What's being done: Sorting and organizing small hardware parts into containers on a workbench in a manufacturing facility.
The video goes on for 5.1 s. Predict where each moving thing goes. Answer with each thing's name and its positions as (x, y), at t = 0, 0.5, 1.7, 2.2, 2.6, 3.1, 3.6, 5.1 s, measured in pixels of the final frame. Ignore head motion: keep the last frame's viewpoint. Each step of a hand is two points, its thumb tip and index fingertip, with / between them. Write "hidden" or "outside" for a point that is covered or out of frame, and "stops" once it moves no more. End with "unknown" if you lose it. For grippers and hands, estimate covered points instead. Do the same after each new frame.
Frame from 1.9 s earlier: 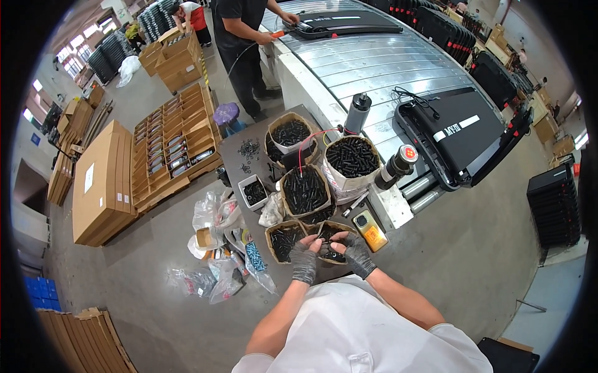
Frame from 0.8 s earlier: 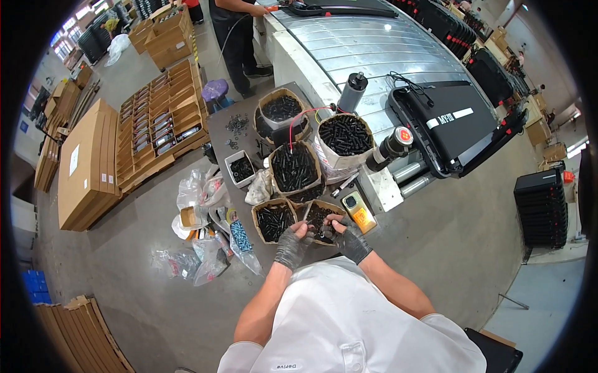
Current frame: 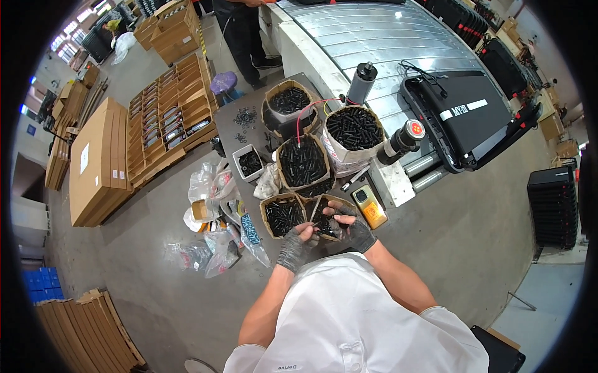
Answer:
small bunch of black bolts: (316, 229) (323, 227) (319, 228) (321, 232) (325, 231) (327, 229) (330, 224) (320, 203)
left hand: (310, 228)/(311, 224) (317, 226)/(319, 222) (308, 226)/(312, 225) (313, 229)/(316, 227) (317, 228)/(320, 226) (322, 228)/(325, 225) (324, 225)/(329, 221) (315, 204)/(318, 198)
right hand: (339, 217)/(332, 205) (338, 216)/(335, 210) (347, 218)/(335, 218) (344, 226)/(337, 220) (341, 221)/(336, 219) (333, 221)/(331, 218) (334, 221)/(336, 219) (322, 205)/(320, 199)

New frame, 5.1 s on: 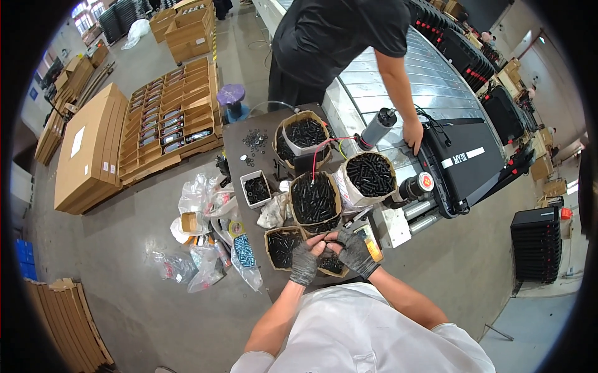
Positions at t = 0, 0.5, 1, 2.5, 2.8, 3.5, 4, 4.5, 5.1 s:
small bunch of black bolts: (326, 242) (309, 197) (301, 189) hidden hidden hidden hidden hidden hidden
small bunch of black bolts: hidden hidden hidden hidden (286, 244) (323, 259) (326, 257) (330, 256) (333, 258)
left hand: (322, 243)/(323, 236) (301, 243)/(301, 234) (284, 266)/(282, 260) (294, 239)/(289, 234) (290, 247)/(288, 242) (320, 260)/(319, 254) (322, 258)/(322, 253) (327, 257)/(327, 253) (329, 258)/(332, 255)
right hand: (329, 245)/(327, 238) (313, 206)/(310, 202) (305, 195)/(304, 191) (335, 256)/(334, 252) (338, 254)/(334, 253) (343, 253)/(336, 249) stops

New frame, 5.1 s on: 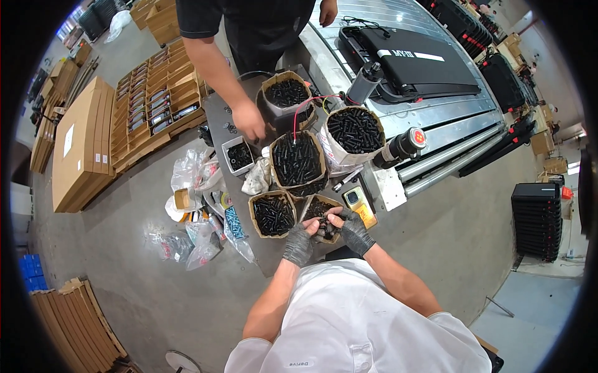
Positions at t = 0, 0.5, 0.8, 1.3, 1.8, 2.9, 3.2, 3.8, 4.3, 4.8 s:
small bunch of black bolts: (322, 222) (325, 220) (324, 220) (317, 221) (317, 222) (298, 230) (300, 232) (310, 222) (315, 210) (312, 200)
left hand: (318, 222)/(321, 219) (319, 222)/(324, 218) (320, 225)/(324, 218) (311, 222)/(314, 217) (313, 223)/(312, 215) (294, 230)/(295, 223) (297, 233)/(298, 225) (306, 221)/(305, 214) (312, 216)/(311, 209) (312, 209)/(308, 198)
right hand: (331, 215)/(329, 213) (330, 218)/(328, 215) (333, 217)/(332, 214) (345, 218)/(336, 212) (336, 222)/(335, 214) (333, 221)/(328, 215) (333, 219)/(332, 218) (319, 231)/(319, 221) (322, 217)/(323, 203) (316, 203)/(314, 197)

